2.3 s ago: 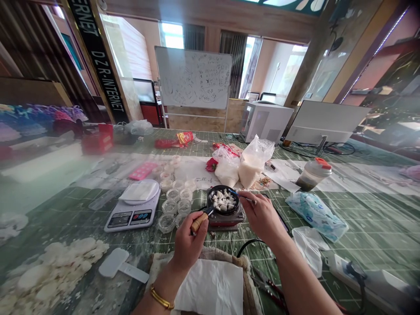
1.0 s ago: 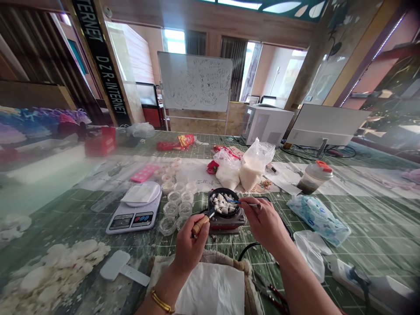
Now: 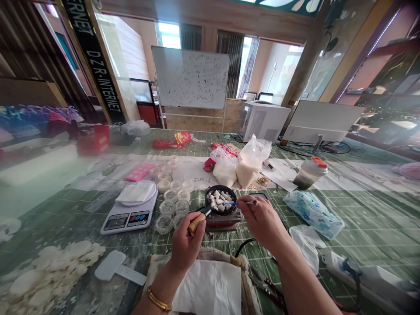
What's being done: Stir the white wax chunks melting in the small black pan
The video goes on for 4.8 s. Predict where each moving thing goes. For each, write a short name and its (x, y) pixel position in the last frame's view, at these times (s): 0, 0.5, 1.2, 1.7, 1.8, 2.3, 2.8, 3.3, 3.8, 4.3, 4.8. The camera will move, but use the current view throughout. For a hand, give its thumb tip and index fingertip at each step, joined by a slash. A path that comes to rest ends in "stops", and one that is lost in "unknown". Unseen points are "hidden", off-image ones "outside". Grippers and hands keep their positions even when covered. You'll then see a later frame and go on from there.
blue-tipped stirring spatula: (241, 203) (241, 200) (242, 198) (236, 197) (235, 198) (230, 203) (229, 209) (243, 202) (242, 202) (244, 198) (242, 201)
right hand: (242, 202)/(237, 205) (244, 200)/(240, 202) (243, 197)/(239, 198) (238, 199)/(233, 197) (237, 200)/(233, 198) (234, 204)/(229, 203) (234, 207)/(227, 207) (243, 201)/(239, 201) stops

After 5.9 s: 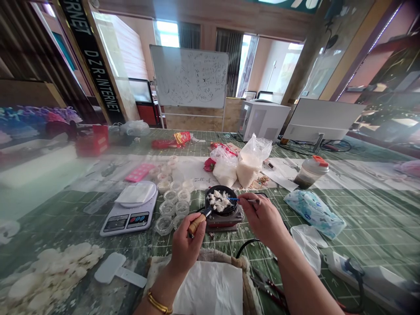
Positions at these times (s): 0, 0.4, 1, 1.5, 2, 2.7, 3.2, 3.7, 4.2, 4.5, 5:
blue-tipped stirring spatula: (240, 200) (240, 201) (233, 205) (234, 198) (235, 200) (232, 193) (236, 199) (240, 202) (241, 196) (235, 195) (233, 200)
right hand: (242, 199)/(237, 200) (243, 201)/(238, 202) (236, 204)/(231, 205) (235, 200)/(229, 197) (237, 200)/(232, 199) (233, 196)/(228, 193) (237, 199)/(232, 198) (242, 202)/(238, 204) (242, 198)/(237, 196) (236, 197)/(231, 194) (234, 201)/(228, 198)

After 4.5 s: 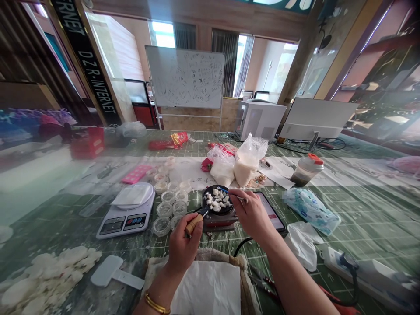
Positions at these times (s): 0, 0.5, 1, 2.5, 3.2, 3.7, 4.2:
blue-tipped stirring spatula: (232, 195) (230, 199) (224, 206) (238, 197) (228, 195) (238, 199) (239, 199)
right hand: (233, 197)/(228, 194) (231, 201)/(224, 198) (228, 209)/(222, 208) (239, 197)/(235, 199) (231, 198)/(225, 194) (239, 199)/(234, 201) (240, 199)/(239, 205)

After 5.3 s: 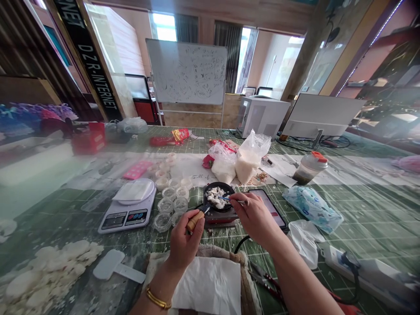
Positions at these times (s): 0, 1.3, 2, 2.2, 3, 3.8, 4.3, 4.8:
blue-tipped stirring spatula: (232, 199) (236, 195) (237, 196) (244, 197) (238, 199) (234, 200) (229, 200) (223, 200)
right hand: (235, 201)/(230, 201) (238, 196)/(232, 194) (241, 197)/(236, 197) (243, 196)/(240, 199) (240, 198)/(236, 202) (238, 201)/(234, 203) (232, 200)/(228, 200) (227, 203)/(221, 200)

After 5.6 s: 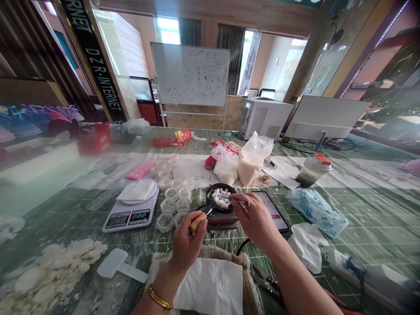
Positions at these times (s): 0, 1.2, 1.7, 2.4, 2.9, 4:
blue-tipped stirring spatula: (232, 199) (245, 197) (246, 198) (242, 194) (238, 194) (236, 200)
right hand: (234, 201)/(228, 198) (247, 197)/(242, 198) (248, 196)/(243, 196) (245, 197)/(239, 195) (240, 194)/(235, 192) (239, 199)/(234, 200)

